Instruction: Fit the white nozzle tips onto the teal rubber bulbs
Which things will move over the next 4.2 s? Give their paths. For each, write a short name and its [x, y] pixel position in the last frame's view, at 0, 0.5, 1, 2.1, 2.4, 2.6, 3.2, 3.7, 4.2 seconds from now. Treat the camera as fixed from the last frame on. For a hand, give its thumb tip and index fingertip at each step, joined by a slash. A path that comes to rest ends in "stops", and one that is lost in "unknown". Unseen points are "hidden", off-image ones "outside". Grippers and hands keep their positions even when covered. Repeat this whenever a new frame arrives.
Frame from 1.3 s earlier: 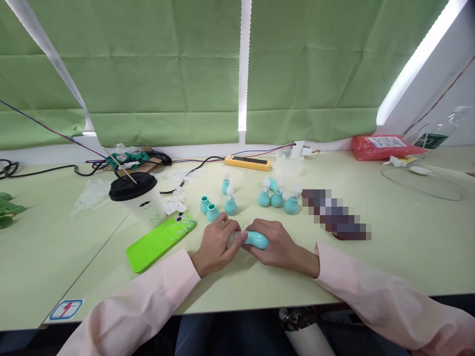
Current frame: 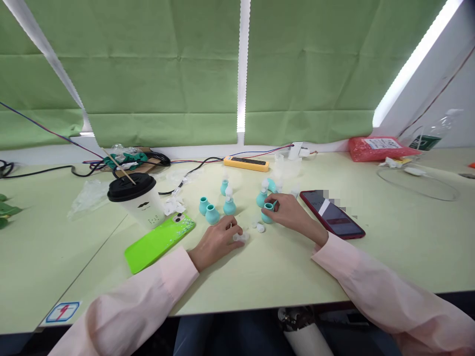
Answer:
teal rubber bulb: [229, 207] [229, 207] [246, 204] [267, 221] [260, 219] [256, 229] [275, 202] [256, 201] [253, 208]
translucent white nozzle piece: [229, 192] [233, 195] [237, 198] [251, 212] [243, 214] [241, 224] [232, 204] [232, 209] [233, 209]
left hand: [243, 242]/[241, 234] [237, 209]/[232, 191] [242, 204]/[239, 195] [248, 225]/[238, 219] [240, 213]/[241, 216] [247, 213]/[238, 230] [231, 193]/[234, 211] [234, 197]/[244, 205] [234, 196]/[243, 210]
right hand: [265, 210]/[266, 207] [262, 205]/[266, 200] [256, 221]/[263, 195] [257, 222]/[257, 211] [252, 225]/[251, 211] [248, 233]/[245, 220] [267, 206]/[268, 197] [262, 203]/[263, 199] [258, 208]/[255, 208]

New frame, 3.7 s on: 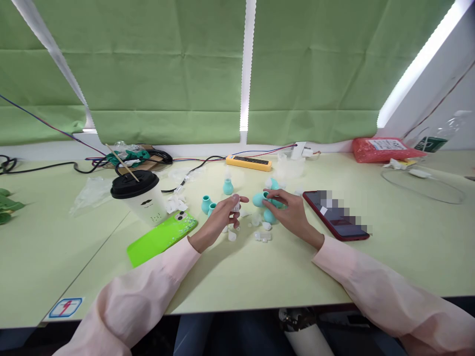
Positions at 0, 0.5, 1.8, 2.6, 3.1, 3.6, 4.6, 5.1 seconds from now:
teal rubber bulb: [294, 204] [294, 204] [294, 204] [294, 204] [294, 204] [294, 204] [293, 202] [286, 233]
translucent white nozzle piece: [236, 208] [237, 207] [254, 220] [253, 220] [259, 217] [251, 223] hidden hidden
translucent white nozzle piece: [299, 193] [299, 193] [299, 193] [299, 193] [299, 193] [299, 193] [299, 188] [261, 239]
left hand: [238, 195]/[248, 204] [238, 195]/[247, 209] [250, 222]/[254, 222] [247, 220]/[246, 223] [246, 222]/[245, 223] [237, 221]/[237, 224] [244, 220]/[243, 214] [266, 248]/[256, 243]
right hand: [266, 202]/[267, 198] [261, 207]/[259, 207] [256, 223]/[252, 218] [254, 225]/[253, 220] [257, 218]/[258, 217] [251, 226]/[247, 220] [294, 192]/[296, 186] [259, 243]/[254, 237]

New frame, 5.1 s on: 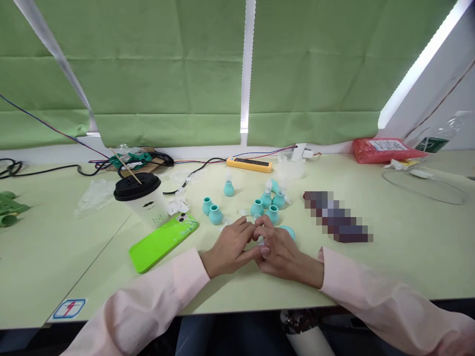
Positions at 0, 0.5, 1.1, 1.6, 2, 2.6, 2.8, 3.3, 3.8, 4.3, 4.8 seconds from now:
teal rubber bulb: [286, 234] [278, 235] [269, 235] [269, 226] [265, 234] [279, 224] [294, 198] [287, 212] [285, 208] stops
translucent white nozzle piece: [261, 240] [259, 237] [262, 234] [256, 223] [247, 228] [233, 216] [244, 222] [246, 224] [249, 228] [255, 226] [255, 226]
left hand: [267, 249]/[257, 244] [254, 235]/[258, 241] [236, 204]/[235, 223] [238, 219]/[240, 212] [248, 222]/[246, 231] [238, 206]/[232, 227] [250, 222]/[245, 220] [255, 233]/[250, 224] [257, 237]/[242, 235] [253, 228]/[256, 230] [250, 231]/[256, 229]
right hand: [260, 245]/[254, 239] [261, 236]/[256, 228] [265, 233]/[264, 234] [267, 232]/[262, 221] [257, 237]/[255, 226] [264, 229]/[266, 223] [282, 201]/[284, 201] [287, 212]/[284, 206] [260, 234]/[257, 218] [258, 230]/[255, 231] [257, 228]/[258, 233]

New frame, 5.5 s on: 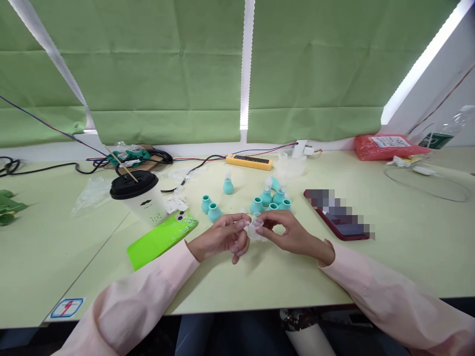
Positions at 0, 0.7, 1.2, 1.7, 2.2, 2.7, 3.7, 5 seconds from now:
teal rubber bulb: [278, 198] [278, 198] [278, 198] [290, 176] [266, 238] [267, 225] [262, 233] [264, 223]
translucent white nozzle piece: [281, 186] [281, 186] [295, 179] [307, 172] [248, 234] [260, 218] [250, 220] [253, 214]
left hand: [247, 221]/[251, 227] [242, 224]/[244, 226] [245, 231]/[251, 226] [245, 229]/[249, 223] [254, 234]/[243, 247] [244, 227]/[245, 217] [246, 225]/[247, 233] [234, 221]/[233, 228]
right hand: [257, 231]/[257, 231] [255, 226]/[249, 218] [270, 201]/[273, 183] [297, 176]/[293, 171] [254, 238]/[260, 240] [254, 226]/[259, 227] [259, 236]/[255, 226] [261, 225]/[258, 213]

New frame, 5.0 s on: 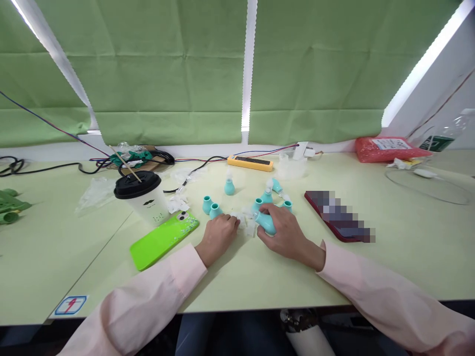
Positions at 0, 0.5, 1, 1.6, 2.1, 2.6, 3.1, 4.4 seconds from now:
teal rubber bulb: [266, 223] [257, 241] [264, 245] [293, 194] [286, 192] [281, 198] hidden [278, 200]
teal rubber bulb: [266, 198] [266, 198] [266, 198] [266, 198] [266, 198] [266, 198] [267, 198] [258, 248]
translucent white nozzle piece: [255, 215] [246, 232] [242, 230] [248, 227] [248, 225] [248, 225] [248, 225] hidden
translucent white nozzle piece: [269, 185] [269, 185] [269, 185] [269, 185] [269, 185] [269, 185] [270, 186] [244, 232]
left hand: [236, 221]/[234, 228] [249, 222]/[242, 241] [243, 219]/[232, 237] [246, 236]/[244, 230] [244, 230]/[244, 223] [244, 232]/[244, 225] [245, 232]/[245, 225] [247, 227]/[235, 245]
right hand: [263, 225]/[260, 214] [248, 244]/[249, 240] [253, 252]/[257, 251] [287, 188]/[292, 187] [283, 190]/[284, 186] [276, 195]/[279, 193] [268, 193]/[269, 192] [248, 245]/[244, 239]

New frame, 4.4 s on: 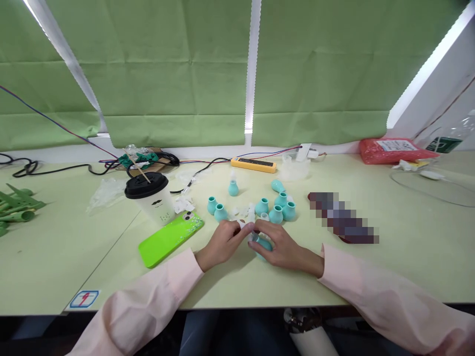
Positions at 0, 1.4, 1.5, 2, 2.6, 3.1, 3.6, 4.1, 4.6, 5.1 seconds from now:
phone in lime green case: [171, 240] [171, 240] [171, 240] [175, 235] [183, 248] [215, 247] [219, 249] [213, 258] [211, 261] [208, 266]
left hand: [251, 226]/[240, 244] [253, 236]/[249, 242] [254, 236]/[250, 240] [182, 243]/[174, 225] [165, 236]/[199, 236] [207, 262]/[222, 235] [211, 284]/[226, 237] [196, 242]/[227, 236] [197, 248]/[222, 240] [193, 243]/[224, 239]
right hand: [252, 244]/[249, 238] [252, 235]/[250, 234] [254, 232]/[250, 236] [256, 228]/[251, 235] stops

